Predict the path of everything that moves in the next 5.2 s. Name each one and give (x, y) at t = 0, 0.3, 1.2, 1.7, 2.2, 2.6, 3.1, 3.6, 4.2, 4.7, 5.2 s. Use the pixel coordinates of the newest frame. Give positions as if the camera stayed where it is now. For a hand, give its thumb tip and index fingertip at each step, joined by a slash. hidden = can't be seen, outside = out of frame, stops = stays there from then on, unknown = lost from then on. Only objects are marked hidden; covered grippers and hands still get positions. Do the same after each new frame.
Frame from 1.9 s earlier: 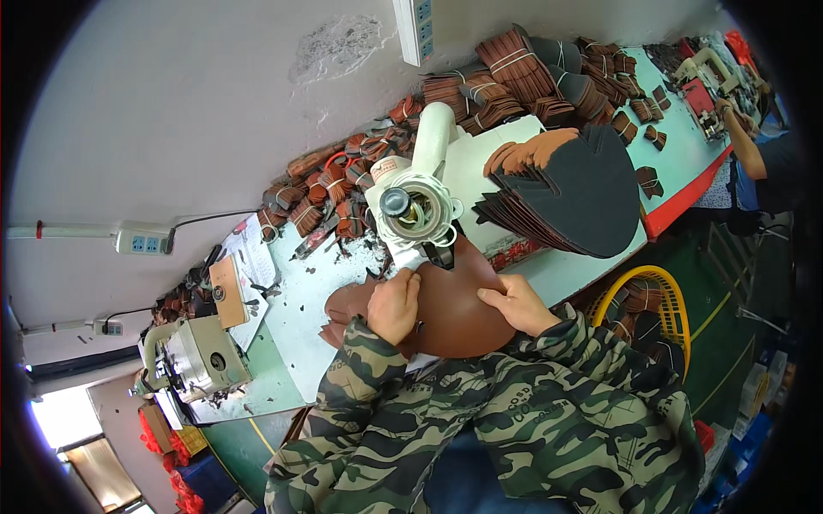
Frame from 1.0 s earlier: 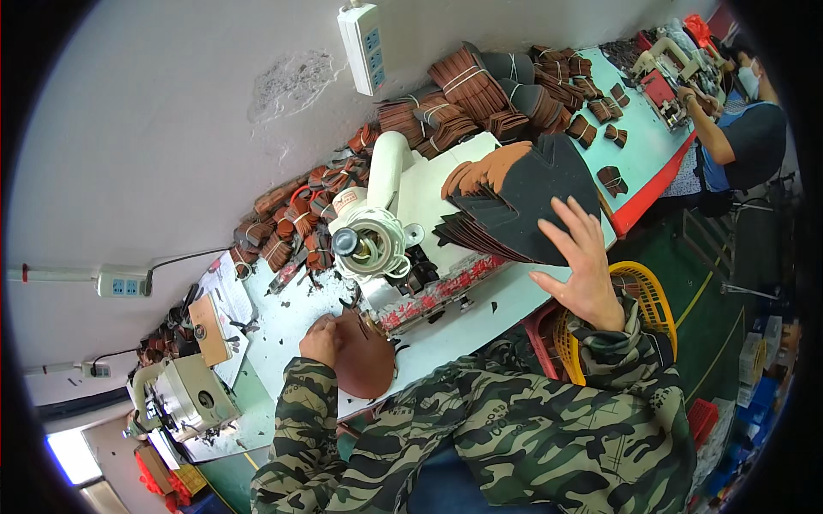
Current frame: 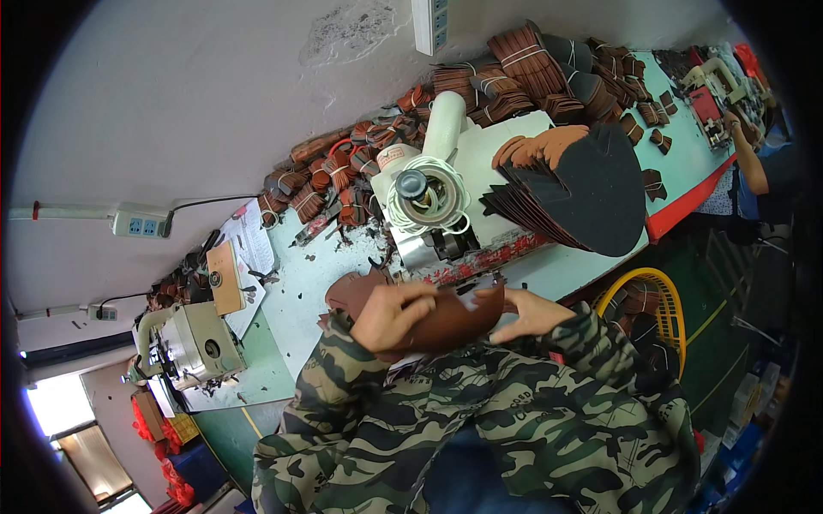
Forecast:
brown leather piece: (447, 321) (455, 295) (602, 190) (602, 190) (602, 190) (602, 190) hidden hidden hidden hidden hidden
brown leather piece: hidden hidden (381, 324) (398, 337) (457, 295) (484, 291) (604, 188) (604, 188) hidden hidden hidden
brown leather piece: hidden hidden hidden hidden hidden hidden (388, 323) (453, 301) (626, 178) (606, 190) (606, 190)
brown leather piece: hidden hidden hidden hidden hidden hidden hidden hidden (376, 318) (400, 341) (459, 299)
left hand: (426, 308)/(430, 295) (419, 259)/(416, 262) (365, 302)/(362, 292) (400, 328)/(404, 321) (425, 258)/(421, 261) (397, 244)/(392, 245) (379, 311)/(379, 308) (423, 258)/(419, 263) (360, 295)/(349, 283) (391, 324)/(392, 322) (422, 266)/(416, 269)
right hand: (493, 337)/(480, 299) (486, 283)/(479, 276) (553, 280)/(557, 245) (489, 331)/(479, 285) (484, 272)/(480, 271) (517, 306)/(507, 294) (521, 311)/(510, 272) (477, 286)/(472, 285) (635, 251)/(637, 209) (500, 325)/(495, 288) (477, 275)/(475, 271)

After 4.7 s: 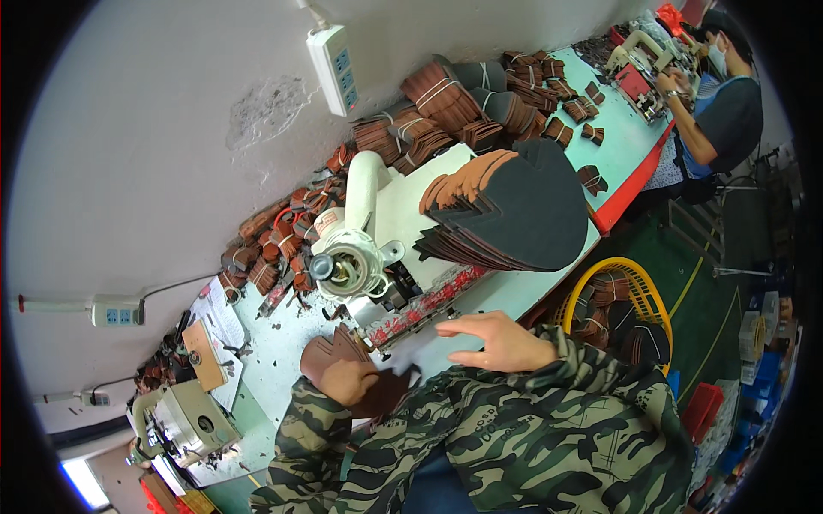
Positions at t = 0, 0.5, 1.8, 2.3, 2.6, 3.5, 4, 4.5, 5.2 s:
brown leather piece: (374, 388) (417, 340) (536, 210) (536, 210) (536, 210) hidden hidden hidden hidden
brown leather piece: hidden hidden (352, 381) (420, 334) (416, 339) (541, 209) (541, 209) (541, 209) hidden
brown leather piece: hidden hidden hidden hidden hidden (344, 367) (429, 361) (425, 336) (538, 206)
left hand: (363, 374)/(364, 372) (377, 317)/(374, 319) (340, 368)/(338, 364) (383, 329)/(386, 327) (376, 310)/(373, 310) (317, 355)/(304, 350) (399, 361)/(398, 363) (383, 302)/(381, 303) (325, 356)/(319, 343)
right hand: (457, 359)/(446, 325) (430, 315)/(428, 310) (460, 354)/(448, 318) (448, 325)/(440, 322) (436, 323)/(432, 321) (479, 332)/(476, 296) (456, 361)/(433, 334) (442, 342)/(437, 342) (538, 277)/(538, 237)

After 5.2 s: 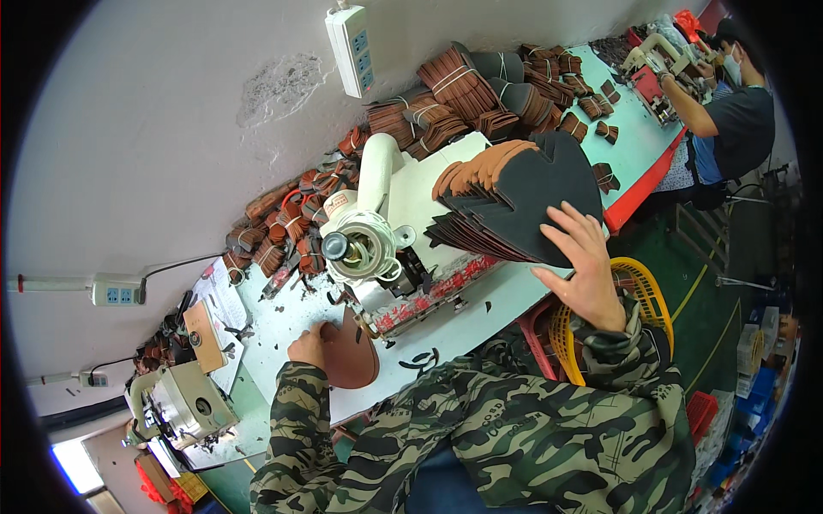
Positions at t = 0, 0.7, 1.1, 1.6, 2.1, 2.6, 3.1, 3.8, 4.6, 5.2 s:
stack of leather pieces: (517, 206) (517, 206) (517, 206) (517, 206) (517, 206) (517, 206) (517, 206) (516, 222) (525, 231) (608, 191)
brown leather piece: (347, 353) (423, 326) (440, 319) (551, 201) (551, 201) (551, 201) (551, 201) hidden hidden hidden
brown leather piece: hidden hidden (370, 354) (353, 355) (420, 339) (420, 327) (436, 324) (557, 233) hidden hidden
left hand: (326, 343)/(320, 330) (381, 298)/(377, 300) (371, 290)/(375, 291) (333, 344)/(322, 335) (392, 324)/(397, 323) (384, 299)/(380, 302) (378, 298)/(382, 296) (474, 224)/(435, 178) (536, 298)/(546, 263) (408, 262)/(404, 249)
right hand: (546, 270)/(548, 229) (436, 308)/(432, 306) (456, 341)/(448, 337) (530, 284)/(537, 244) (451, 331)/(441, 324) (440, 303)/(435, 297) (462, 345)/(450, 333) (561, 211)/(550, 185) (559, 276)/(549, 233) (651, 218)/(620, 197)

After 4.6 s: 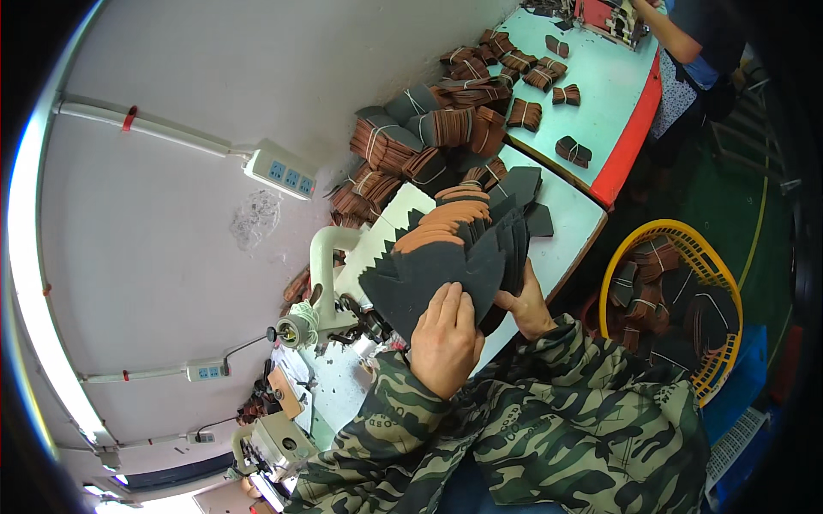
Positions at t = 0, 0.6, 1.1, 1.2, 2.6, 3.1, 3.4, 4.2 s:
stack of leather pieces: (447, 263) (498, 197) (440, 278) (447, 270) (475, 405) (465, 401) (476, 402) (471, 405)
left hand: (471, 323)/(468, 290) (387, 308)/(381, 299) (411, 311)/(407, 294) (406, 308)/(408, 283) (322, 329)/(322, 329) (309, 349)/(310, 349) (313, 357)/(315, 356) (416, 399)/(427, 403)
right hand: (498, 295)/(506, 245) (567, 202)/(525, 194) (476, 270)/(468, 258) (483, 282)/(475, 266) (455, 406)/(467, 380) (448, 411)/(457, 381) (462, 410)/(466, 378) (466, 406)/(466, 385)

